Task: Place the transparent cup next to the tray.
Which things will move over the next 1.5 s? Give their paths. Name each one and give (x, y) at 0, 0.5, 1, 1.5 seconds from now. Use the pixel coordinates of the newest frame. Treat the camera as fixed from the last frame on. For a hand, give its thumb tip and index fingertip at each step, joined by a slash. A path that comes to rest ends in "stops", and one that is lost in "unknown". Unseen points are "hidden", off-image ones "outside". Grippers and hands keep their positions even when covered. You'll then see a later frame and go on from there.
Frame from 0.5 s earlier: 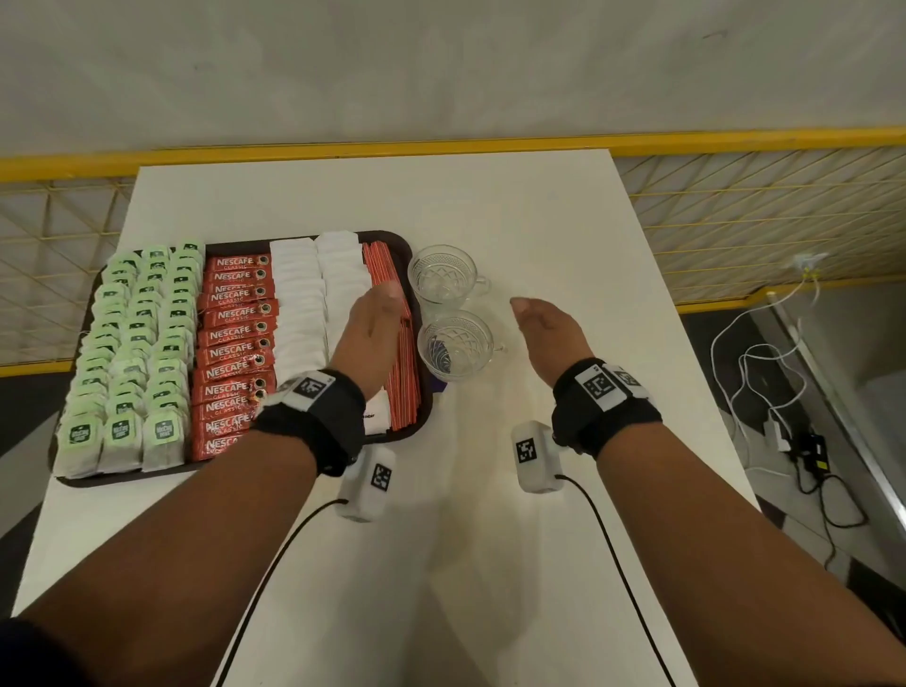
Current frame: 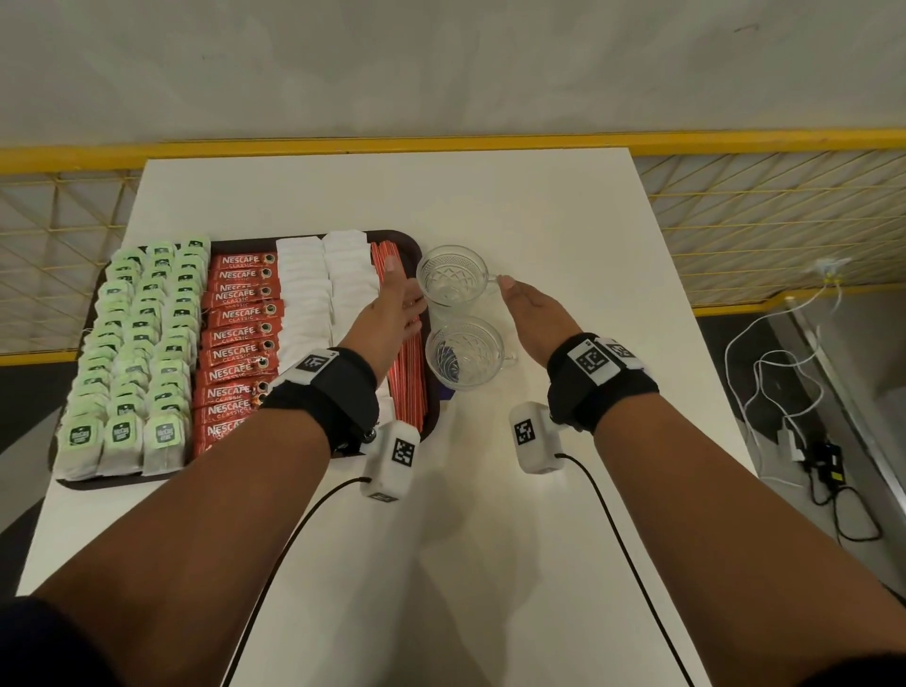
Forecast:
left hand: (389, 258)/(418, 281) (392, 285)/(425, 325) (402, 304)/(438, 338) (397, 297)/(422, 336)
right hand: (505, 278)/(502, 279) (519, 320)/(521, 339) (519, 356)/(532, 343) (532, 325)/(530, 353)

